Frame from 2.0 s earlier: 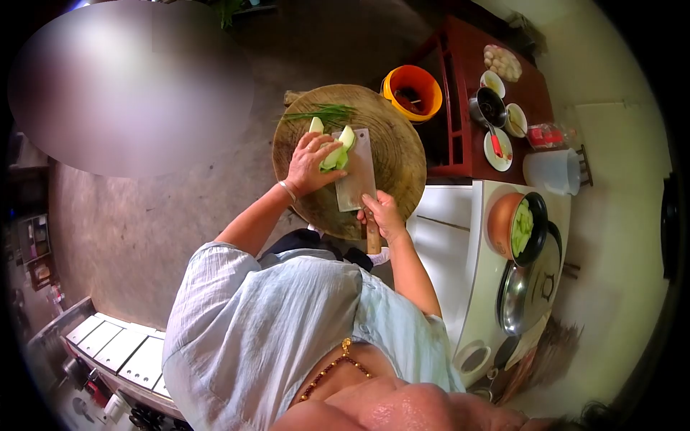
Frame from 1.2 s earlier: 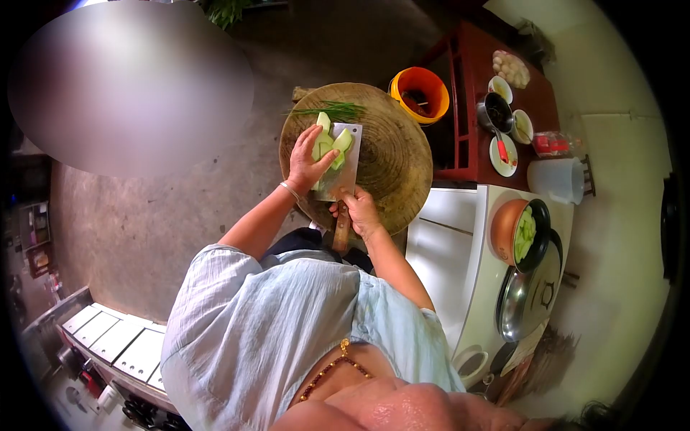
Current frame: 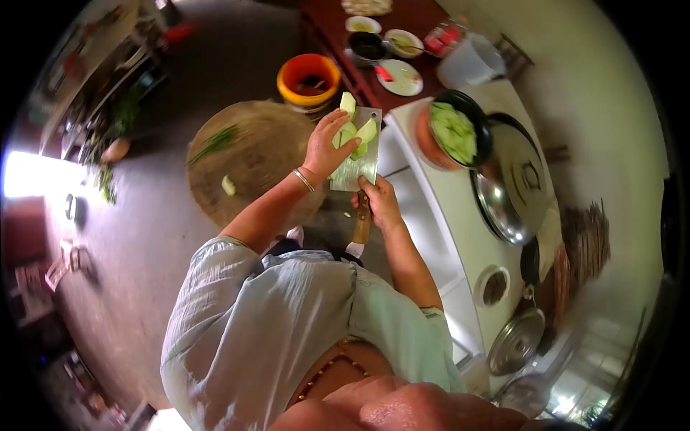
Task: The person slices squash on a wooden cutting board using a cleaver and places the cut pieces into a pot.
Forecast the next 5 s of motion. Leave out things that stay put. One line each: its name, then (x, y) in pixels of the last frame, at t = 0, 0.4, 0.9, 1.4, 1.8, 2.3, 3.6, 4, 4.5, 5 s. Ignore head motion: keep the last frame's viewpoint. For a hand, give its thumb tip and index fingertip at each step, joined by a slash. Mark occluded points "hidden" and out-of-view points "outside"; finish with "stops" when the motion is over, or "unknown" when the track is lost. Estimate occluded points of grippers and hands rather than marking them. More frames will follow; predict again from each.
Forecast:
steel cleaver with wooden handle: (358, 164) (486, 152) (495, 191) (385, 238) (372, 254) (379, 279) (382, 287) (371, 274) (382, 281) (412, 338)
bunch of squash slices: (354, 133) (477, 127) (456, 135) stops
single squash slice: (229, 185) (229, 185) (229, 185) (228, 183) (243, 182) hidden hidden hidden hidden hidden
left hand: (357, 141)/(348, 117) (496, 144)/(495, 120) (415, 111)/(412, 104) (234, 186)/(222, 189) (242, 187)/(237, 180) (359, 239)/(353, 241) (350, 214)/(350, 213) (351, 224)/(351, 227) (374, 218)/(373, 219) (440, 260)/(436, 261)
right hand: (361, 178)/(357, 179) (480, 164)/(477, 168) (489, 217)/(483, 221) (391, 260)/(391, 264) (377, 272)/(373, 276) (383, 290)/(380, 293) (380, 294)/(376, 299) (372, 284)/(368, 289) (381, 287)/(376, 290) (407, 343)/(404, 345)

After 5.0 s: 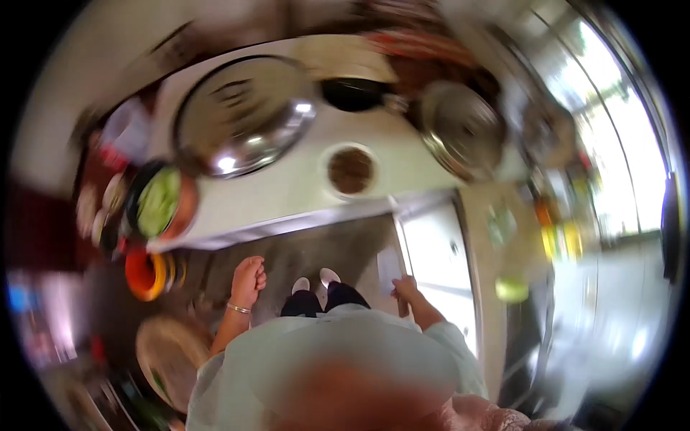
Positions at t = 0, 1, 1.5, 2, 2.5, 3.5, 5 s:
steel cleaver with wooden handle: (390, 273) hidden hidden hidden hidden (368, 402) (392, 352)
metal faucet lever: hidden (562, 377) (556, 350) (550, 344) (552, 337) stops
left hand: (258, 259)/(261, 262) (537, 357)/(530, 358) (551, 342)/(548, 343) (552, 337)/(550, 329) (544, 335)/(543, 337) (520, 343)/(517, 342) (175, 163)/(177, 159)
right hand: (392, 281)/(395, 284) (380, 422)/(378, 424) (391, 419)/(388, 421) (381, 404)/(377, 405) (373, 396)/(370, 398) (362, 400)/(358, 400) (385, 364)/(387, 367)

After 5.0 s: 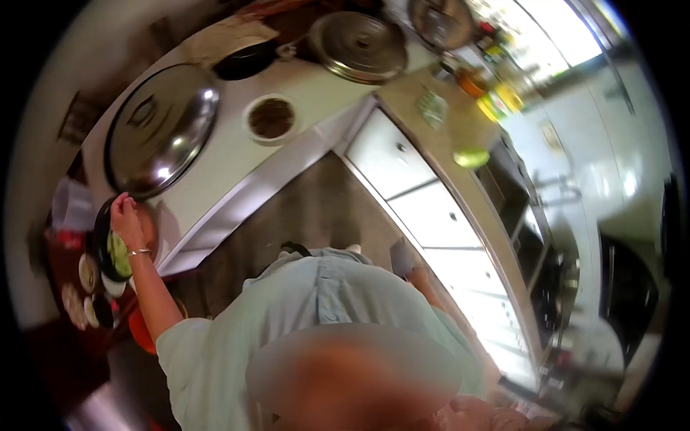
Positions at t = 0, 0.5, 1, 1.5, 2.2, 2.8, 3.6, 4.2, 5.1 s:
steel cleaver with wooden handle: (402, 260) (412, 297) (428, 294) (445, 267) (332, 256) (209, 384) (220, 413) (234, 424) (240, 404)
peeled green squash: (471, 157) (471, 157) (468, 157) (445, 168) (241, 394) (240, 402) (239, 403) (242, 407) (252, 405)
left hand: (128, 194)/(128, 192) (386, 167)/(392, 163) (468, 164)/(462, 148) (450, 174)/(444, 178) (258, 402)/(251, 396) (238, 400)/(250, 386) (237, 409)/(250, 412) (237, 417)/(256, 419) (251, 418)/(259, 411)
right hand: (402, 273)/(405, 276) (410, 314)/(412, 314) (429, 308)/(427, 310) (450, 279)/(448, 281) (348, 247)/(352, 246) (209, 369)/(209, 360) (213, 401)/(211, 393) (230, 416)/(224, 412) (237, 384)/(232, 385)

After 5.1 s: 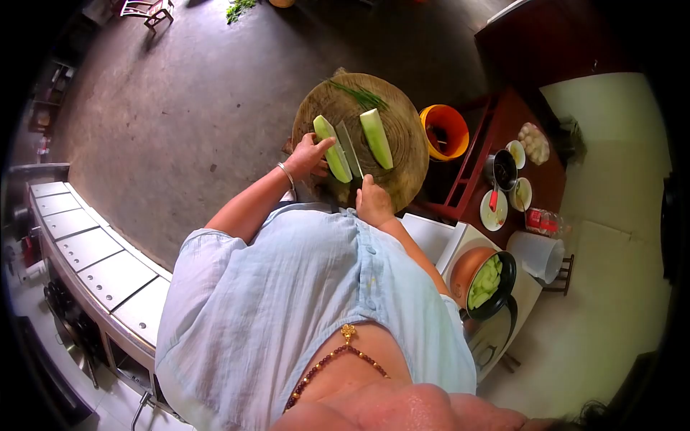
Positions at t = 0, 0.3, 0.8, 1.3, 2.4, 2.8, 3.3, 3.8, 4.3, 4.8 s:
steel cleaver with wooden handle: (350, 154) (364, 165) (368, 165) (358, 156) (344, 149) (340, 149) (390, 167) (369, 174) (353, 170) (355, 176)
peeled green squash: (332, 149) (326, 153) (328, 153) (328, 157) (325, 157) (323, 159) (333, 166) (312, 160) (324, 161) (324, 161)
left hand: (333, 141)/(320, 139) (325, 154)/(326, 147) (330, 153)/(328, 147) (329, 158)/(324, 161) (324, 158)/(321, 165) (316, 165)/(301, 152) (320, 163)/(337, 148) (316, 162)/(307, 164) (327, 163)/(321, 164) (326, 164)/(321, 162)
right hand: (360, 191)/(365, 185) (376, 192)/(380, 184) (380, 194)/(384, 184) (373, 184)/(378, 172) (353, 175)/(360, 173) (363, 178)/(363, 169) (392, 195)/(398, 200) (374, 203)/(379, 204) (364, 195)/(368, 194) (363, 201)/(367, 201)

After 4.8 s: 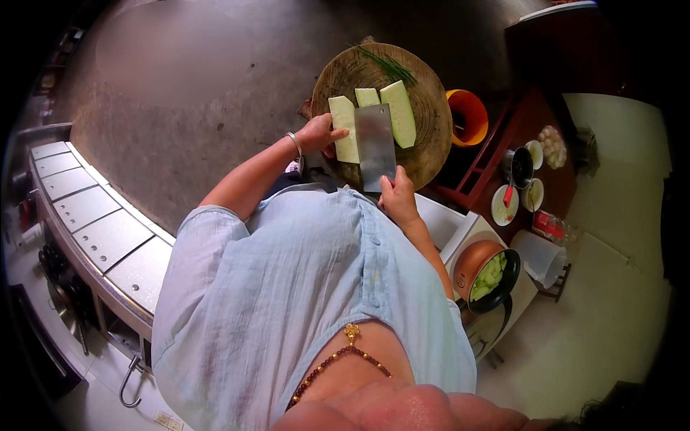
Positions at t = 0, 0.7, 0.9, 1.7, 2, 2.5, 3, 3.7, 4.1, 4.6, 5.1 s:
steel cleaver with wooden handle: (376, 150) (369, 139) (367, 145) (372, 161) (371, 167) (367, 161) (354, 159) (374, 172) (358, 155) (365, 143) (357, 132)
peeled green squash: (344, 129) (342, 130) (341, 131) (339, 129) (339, 129) (333, 132) (329, 133) (332, 129) (323, 125) (340, 118) (339, 121)
left hand: (346, 132)/(341, 130) (344, 132)/(338, 138) (343, 131)/(338, 136) (342, 134)/(329, 140) (344, 130)/(333, 138) (334, 136)/(330, 144) (330, 141)/(326, 151) (340, 147)/(321, 137) (332, 149)/(315, 138) (325, 138)/(329, 123) (322, 137)/(328, 120)
right hand: (382, 177)/(386, 178) (374, 167)/(378, 165) (373, 171)/(379, 167) (386, 190)/(392, 183) (384, 197)/(390, 190) (381, 189)/(387, 186) (369, 188)/(376, 182) (391, 203)/(394, 197) (378, 183)/(381, 177) (380, 174)/(384, 166) (375, 161)/(379, 153)

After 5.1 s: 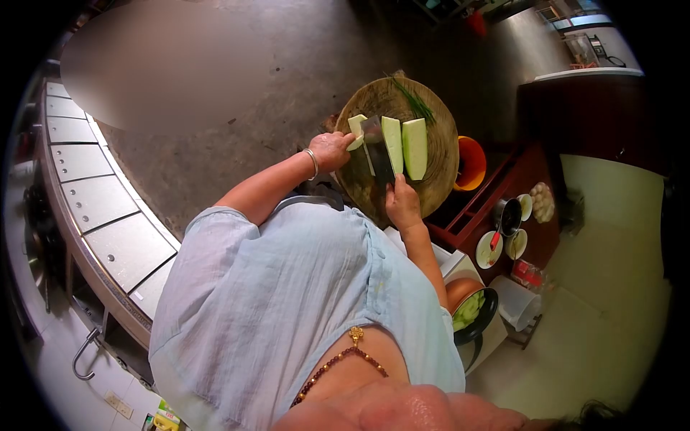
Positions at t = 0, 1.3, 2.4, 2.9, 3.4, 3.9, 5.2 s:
steel cleaver with wooden handle: (378, 155) (424, 187) (418, 205) (449, 176) (436, 172) (433, 183) (425, 187)
peeled green squash: (362, 141) (375, 145) (373, 160) (381, 144) (376, 146) (379, 146) (396, 137)
pale squash core strip: hidden (360, 103) (444, 109) stops
left hand: (344, 152)/(352, 138) (352, 113)/(360, 100) (360, 155)/(370, 145) (383, 126)/(399, 150) (376, 124)/(389, 148) (381, 123)/(392, 152) (409, 114)/(407, 140)
right hand: (389, 186)/(394, 179) (422, 211)/(421, 217) (412, 231)/(413, 234) (427, 203)/(423, 205) (429, 198)/(431, 191) (430, 211)/(431, 201) (422, 216)/(425, 204)

